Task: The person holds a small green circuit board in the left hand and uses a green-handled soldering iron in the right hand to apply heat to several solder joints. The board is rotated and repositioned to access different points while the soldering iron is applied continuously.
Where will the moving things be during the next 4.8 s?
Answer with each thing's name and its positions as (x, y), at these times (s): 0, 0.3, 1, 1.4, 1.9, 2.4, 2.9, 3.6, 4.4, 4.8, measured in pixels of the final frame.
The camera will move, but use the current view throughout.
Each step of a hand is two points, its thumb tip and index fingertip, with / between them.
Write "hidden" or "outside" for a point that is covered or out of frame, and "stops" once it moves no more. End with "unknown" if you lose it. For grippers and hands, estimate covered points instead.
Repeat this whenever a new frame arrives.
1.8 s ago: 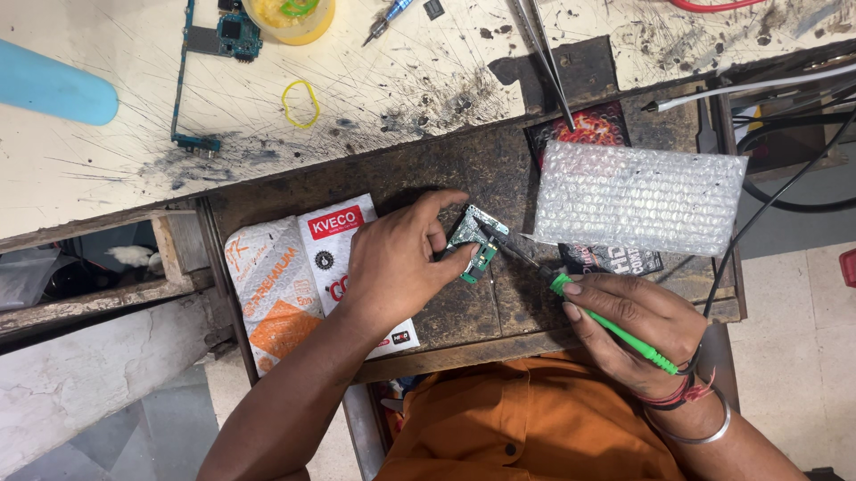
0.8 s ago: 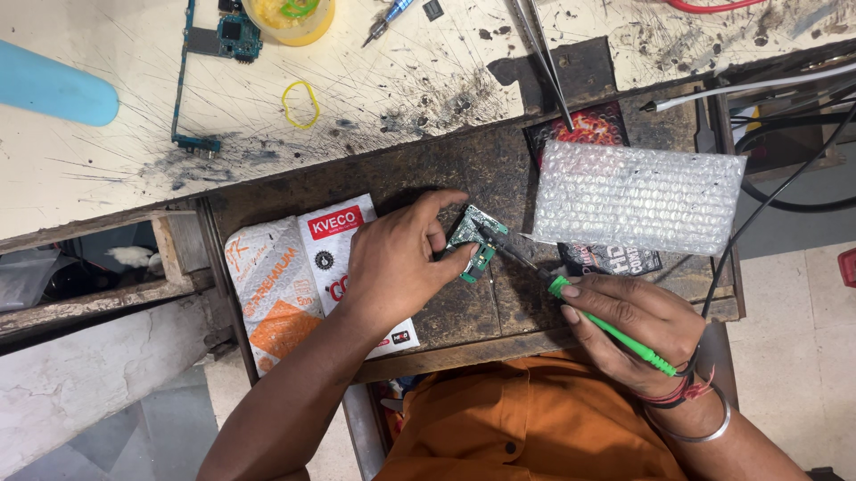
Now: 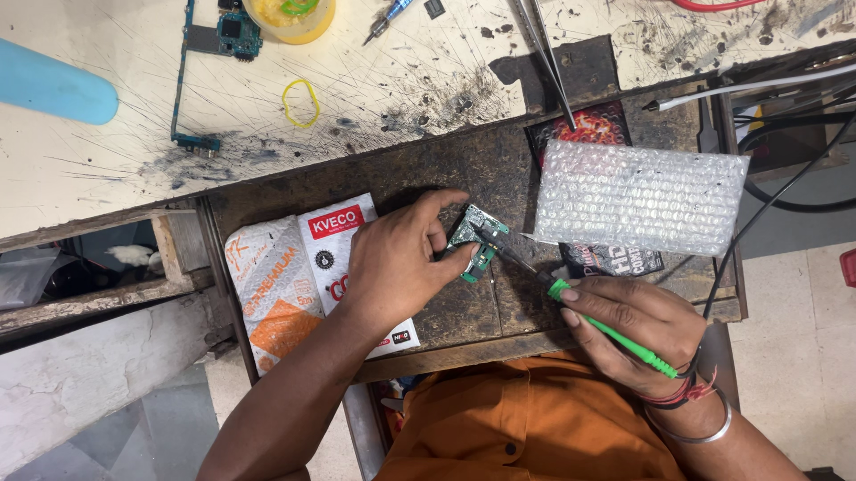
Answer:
small green circuit board: (477, 240) (478, 240) (477, 239) (477, 240) (477, 240) (477, 240) (476, 240) (478, 234) (481, 218) (479, 223)
green-handled soldering iron: (574, 302) (572, 303) (578, 299) (574, 301) (575, 303) (574, 303) (574, 303) (592, 285) (582, 257) (574, 209)
left hand: (472, 254)/(461, 198) (472, 255)/(461, 199) (473, 253)/(461, 199) (473, 254)/(462, 198) (471, 253)/(460, 202) (471, 254)/(461, 201) (472, 254)/(462, 201) (473, 246)/(464, 198) (476, 229)/(466, 185) (473, 231)/(464, 184)
right hand: (566, 308)/(566, 290) (567, 309)/(564, 292) (572, 299)/(572, 285) (571, 308)/(568, 291) (571, 309)/(567, 294) (567, 309)/(566, 293) (568, 310)/(565, 293) (593, 288)/(592, 273) (573, 269)/(573, 248) (566, 216)/(563, 202)

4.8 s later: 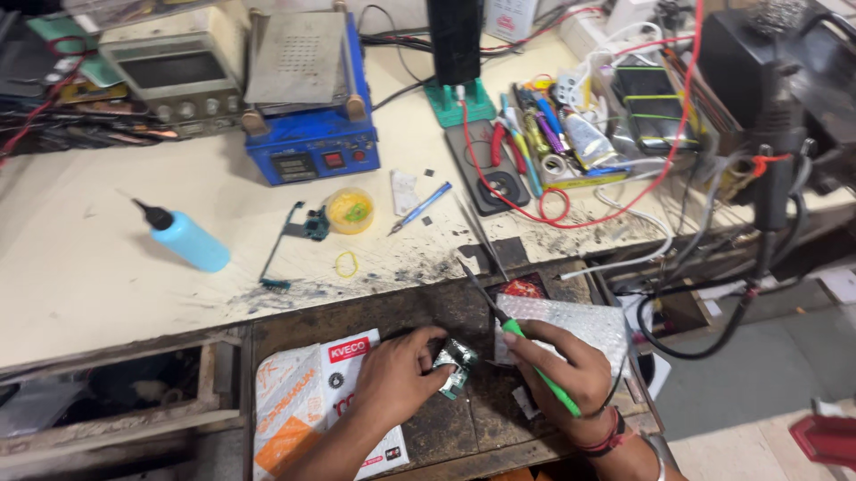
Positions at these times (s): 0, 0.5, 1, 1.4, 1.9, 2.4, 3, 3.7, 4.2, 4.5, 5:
small green circuit board: (453, 366) (459, 359) (456, 362) (458, 366) (457, 367) (456, 376) (460, 385) (452, 371) (444, 361) (440, 355) (448, 353)
green-handled soldering iron: (518, 339) (537, 370) (539, 381) (548, 391) (559, 394) (560, 401) (573, 419) (570, 416) (573, 413) (560, 413) (567, 412)
left hand: (449, 372)/(441, 335) (457, 367)/(447, 329) (453, 370)/(444, 334) (455, 375)/(448, 337) (460, 403)/(456, 335) (451, 418)/(455, 337) (458, 425)/(457, 349) (457, 400)/(450, 343) (445, 382)/(433, 348) (442, 377)/(428, 359) (448, 380)/(437, 345)
right hand: (514, 347)/(509, 332) (525, 364)/(522, 341) (528, 368)/(528, 348) (525, 391)/(519, 354) (563, 392)/(558, 378) (558, 400)/(561, 389) (575, 417)/(579, 403) (573, 417)/(579, 403) (577, 415)/(584, 405) (568, 419)/(568, 404) (582, 427)/(583, 408)

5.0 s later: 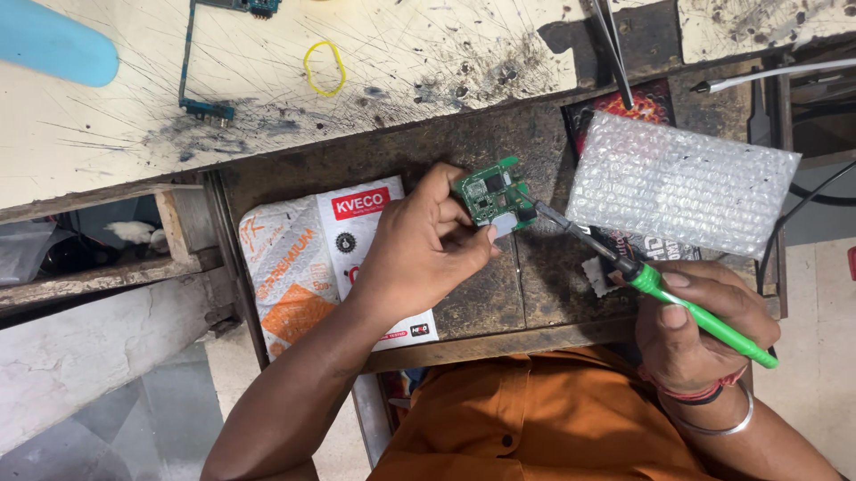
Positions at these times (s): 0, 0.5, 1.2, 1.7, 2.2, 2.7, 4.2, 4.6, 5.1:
small green circuit board: (496, 198) (509, 204) (511, 208) (509, 209) (506, 209) stops
green-handled soldering iron: (654, 285) (651, 284) (618, 308) (604, 305) (600, 299) (592, 300) (589, 293) stops
left hand: (494, 234)/(480, 186) (502, 249)/(490, 164) (519, 262)/(476, 193) (517, 263)/(474, 198) (513, 261)/(466, 195) stops
right hand: (673, 309)/(678, 281) (652, 285)/(658, 268) (617, 306)/(627, 290) (602, 314)/(605, 295) (595, 307)/(599, 285) (587, 308)/(590, 287) (585, 304)/(589, 280) stops

